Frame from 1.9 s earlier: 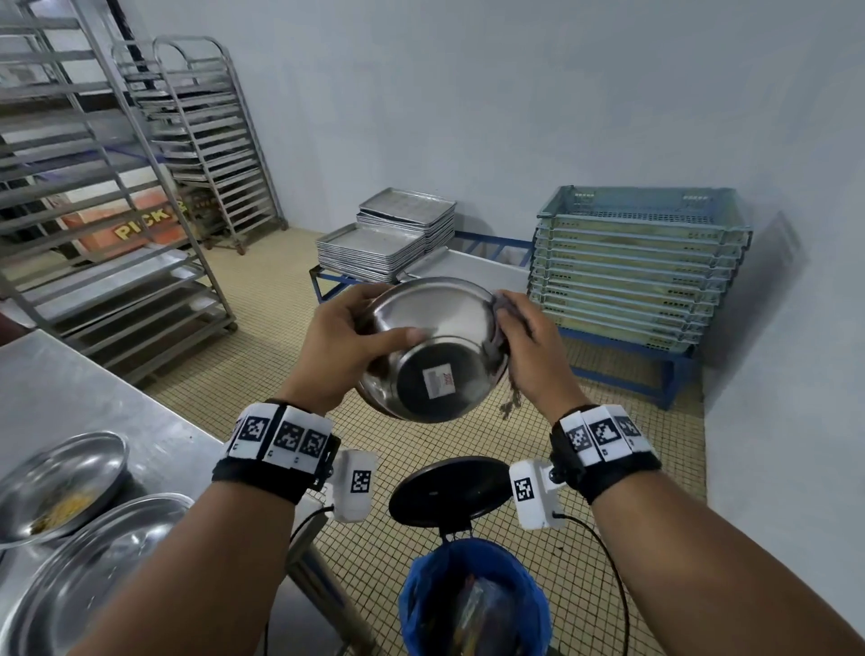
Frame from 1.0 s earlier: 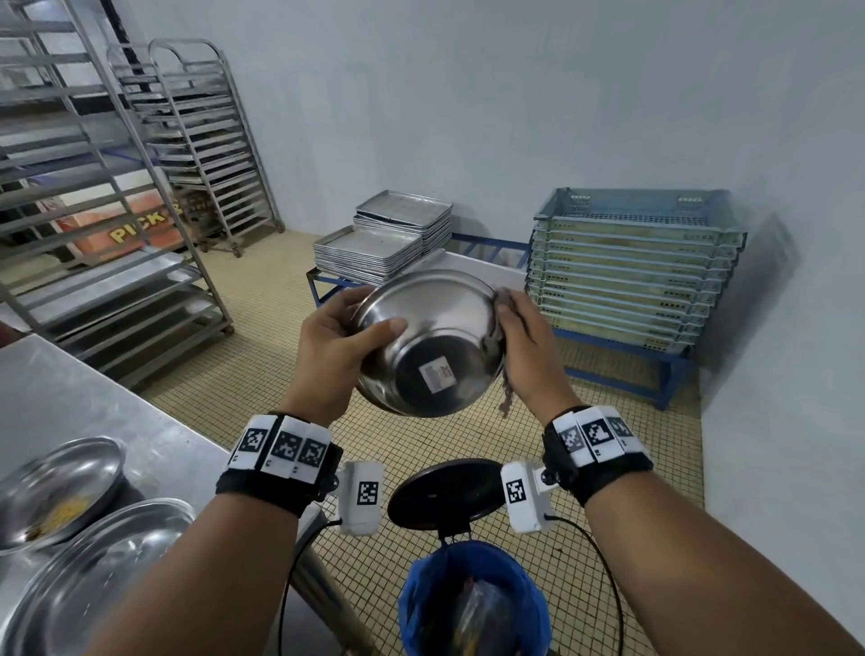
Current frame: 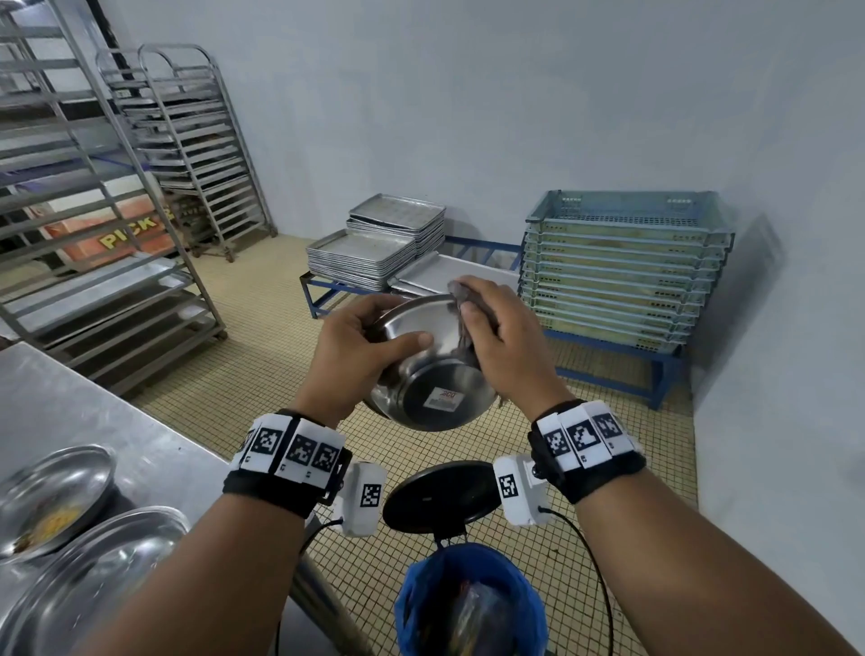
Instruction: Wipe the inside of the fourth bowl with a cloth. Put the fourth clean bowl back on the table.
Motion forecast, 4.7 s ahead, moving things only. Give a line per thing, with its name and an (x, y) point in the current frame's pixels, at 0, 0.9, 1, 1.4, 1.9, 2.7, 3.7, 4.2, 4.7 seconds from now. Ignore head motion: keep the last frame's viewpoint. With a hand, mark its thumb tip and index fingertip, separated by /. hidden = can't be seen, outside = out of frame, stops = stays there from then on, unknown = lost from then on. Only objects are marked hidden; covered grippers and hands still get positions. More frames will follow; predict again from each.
small steel bowl with sticker: (432, 365) (443, 364) (445, 365) (471, 372) (452, 361) (254, 529) outside outside outside
small grey cloth: (468, 298) (488, 302) (487, 303) (514, 311) (501, 318) (325, 414) outside outside outside
left hand: (433, 341)/(412, 305) (434, 343)/(412, 304) (444, 342)/(422, 307) (455, 348)/(440, 329) (400, 326)/(401, 323) (156, 553)/(156, 513) outside outside outside
right hand: (469, 303)/(460, 283) (480, 303)/(468, 290) (478, 304)/(465, 290) (507, 312)/(493, 299) (495, 319)/(484, 306) (319, 410)/(308, 402) outside outside outside

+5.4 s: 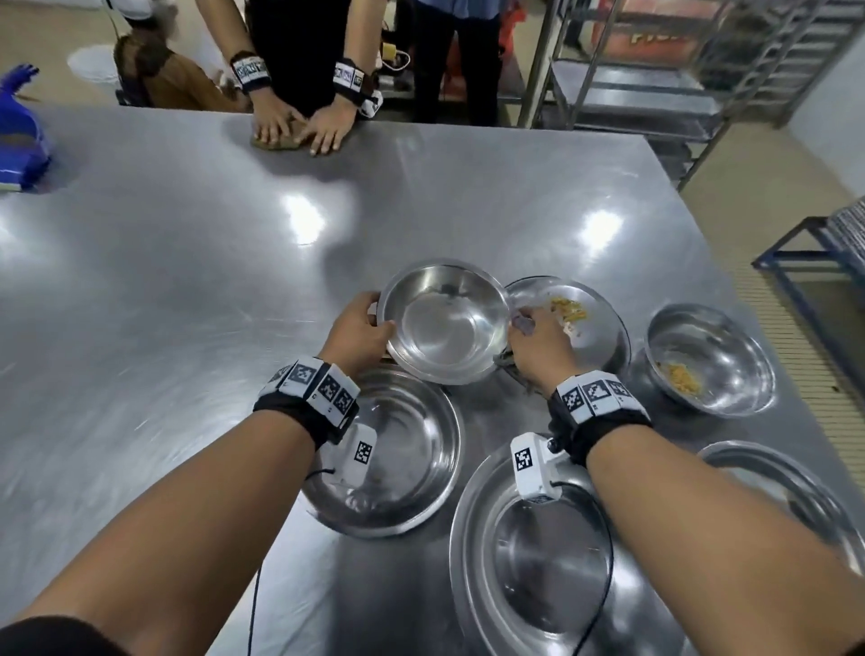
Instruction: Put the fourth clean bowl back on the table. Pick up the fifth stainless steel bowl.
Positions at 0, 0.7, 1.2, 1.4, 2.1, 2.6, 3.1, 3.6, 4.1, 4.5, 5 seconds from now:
small steel bowl with sticker: (445, 322) (425, 341) stops
medium stainless steel bowl: (573, 329) (573, 329) (573, 329) (573, 329) (555, 340) (541, 344) (538, 344) (538, 343) (540, 326) (550, 292) (610, 322)
small grey cloth: (522, 326) (508, 327) (568, 321) (624, 324) (636, 291) (593, 285) (597, 281) (600, 281) (612, 264) (646, 230) (771, 281)
left hand: (397, 324)/(391, 296) (377, 340)/(363, 310) (482, 316)/(464, 284) (548, 340)/(528, 307) (573, 357)/(550, 357) (559, 350)/(536, 349) (560, 348)/(515, 345) (583, 318)/(511, 335) (566, 314)/(508, 311) (575, 293)/(527, 271) (664, 325)/(565, 291)
right hand: (513, 326)/(508, 321) (500, 325)/(499, 322) (553, 320)/(554, 303) (614, 329)/(615, 314) (633, 294)/(624, 283) (592, 290)/(588, 289) (586, 302)/(587, 269) (586, 296)/(581, 280) (600, 273)/(585, 267) (625, 239)/(622, 228) (760, 288)/(735, 257)

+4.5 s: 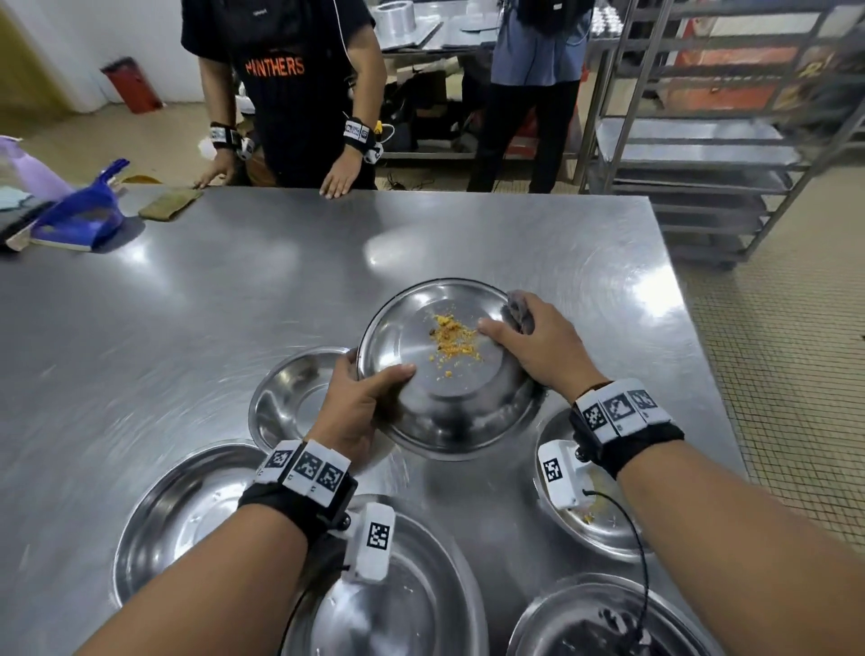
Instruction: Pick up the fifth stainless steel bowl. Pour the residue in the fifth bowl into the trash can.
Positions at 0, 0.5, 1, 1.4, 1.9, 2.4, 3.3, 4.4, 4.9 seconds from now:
medium stainless steel bowl: (450, 367) (468, 429) (591, 638) outside outside outside outside outside outside
small grey cloth: (519, 312) (580, 391) outside outside hidden outside outside outside outside
left hand: (419, 376)/(388, 347) (418, 430)/(383, 375) (548, 577)/(521, 496) outside outside outside outside outside outside
right hand: (482, 323)/(505, 308) (536, 401)/(563, 357) outside/(754, 651) outside unknown

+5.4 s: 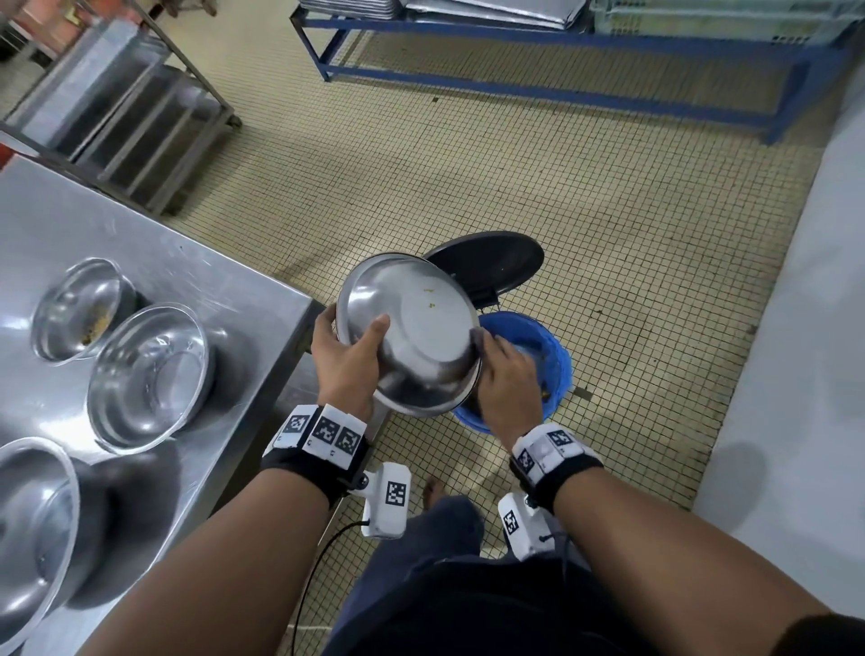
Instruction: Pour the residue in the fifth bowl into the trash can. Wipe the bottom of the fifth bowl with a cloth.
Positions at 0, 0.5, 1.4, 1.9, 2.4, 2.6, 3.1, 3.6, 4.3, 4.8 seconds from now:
medium stainless steel bowl: (409, 333) (408, 322) (418, 325) (424, 324) (424, 320) (420, 317) (415, 317) (417, 321) (404, 243) (348, 199)
small grey cloth: (478, 341) (431, 319) (474, 309) (442, 288) (451, 280) (489, 287) (467, 272) (455, 273) (399, 227) (392, 259)
left hand: (385, 312)/(345, 303) (385, 305)/(346, 293) (406, 308)/(364, 282) (410, 313)/(377, 284) (412, 307)/(379, 277) (397, 306)/(368, 279) (392, 305)/(366, 279) (401, 308)/(369, 276) (353, 236)/(331, 226) (276, 190)/(263, 198)
right hand: (486, 354)/(485, 327) (450, 342)/(442, 306) (486, 317)/(477, 286) (450, 311)/(449, 275) (455, 301)/(455, 263) (488, 298)/(493, 268) (462, 288)/(474, 252) (458, 287)/(459, 257) (401, 274)/(392, 221) (394, 316)/(368, 266)

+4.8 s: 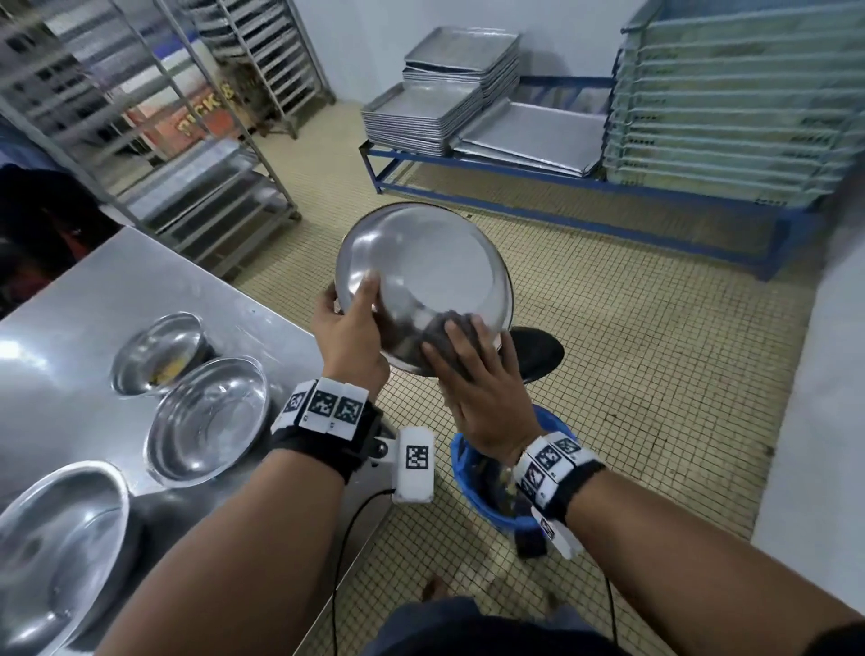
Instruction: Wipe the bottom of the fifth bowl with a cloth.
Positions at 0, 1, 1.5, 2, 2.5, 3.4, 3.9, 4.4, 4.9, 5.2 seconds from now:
medium stainless steel bowl: (424, 287) (430, 306) (425, 310) (415, 329) (413, 292) (396, 287) (390, 273) (373, 252) (375, 241) (385, 256)
small grey cloth: (449, 335) (442, 251) (479, 226) (408, 235) (451, 215) (422, 206) (462, 200) (424, 184) (466, 192) (399, 186)
left hand: (375, 275)/(362, 279) (406, 292)/(385, 275) (382, 304)/(363, 285) (418, 312)/(393, 260) (392, 287)/(363, 261) (355, 287)/(331, 265) (342, 292)/(317, 276) (349, 248)/(311, 232) (328, 246)/(288, 219) (345, 263)/(302, 230)
right hand: (443, 382)/(431, 338) (442, 273)/(437, 236) (487, 235)/(483, 211) (422, 244)/(406, 220) (458, 231)/(461, 193) (426, 217)/(423, 179) (474, 206)/(461, 179) (431, 231)/(428, 175) (460, 226)/(481, 171) (402, 239)/(389, 181)

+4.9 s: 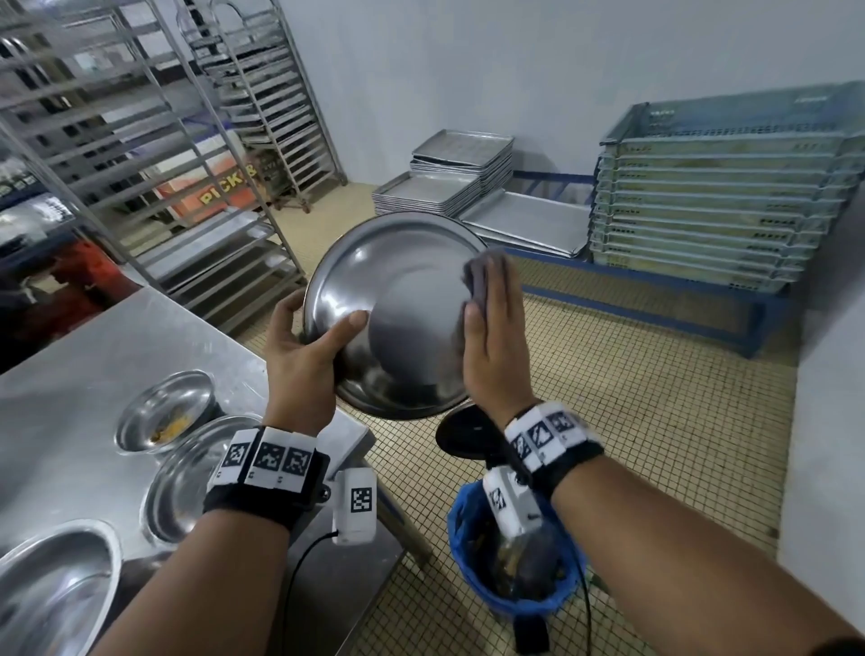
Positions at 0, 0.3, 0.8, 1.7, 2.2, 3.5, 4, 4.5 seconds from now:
medium stainless steel bowl: (399, 315) (407, 328) (419, 357) (451, 367) (391, 323) (463, 305) (450, 287) (441, 306)
small grey cloth: (478, 277) (424, 272) (430, 249) (448, 276) (470, 256) (492, 230) (518, 216) (476, 227)
left hand: (360, 319)/(325, 294) (375, 334)/(335, 303) (381, 361)/(340, 306) (434, 343)/(410, 304) (359, 310)/(343, 276) (448, 287)/(428, 242) (404, 279)/(383, 245) (442, 289)/(424, 237)
right hand: (474, 305)/(492, 261) (424, 315)/(415, 267) (437, 249)/(422, 236) (459, 286)/(447, 261) (467, 259)/(462, 242) (494, 237)/(486, 207) (513, 218)/(503, 204) (477, 229)/(468, 209)

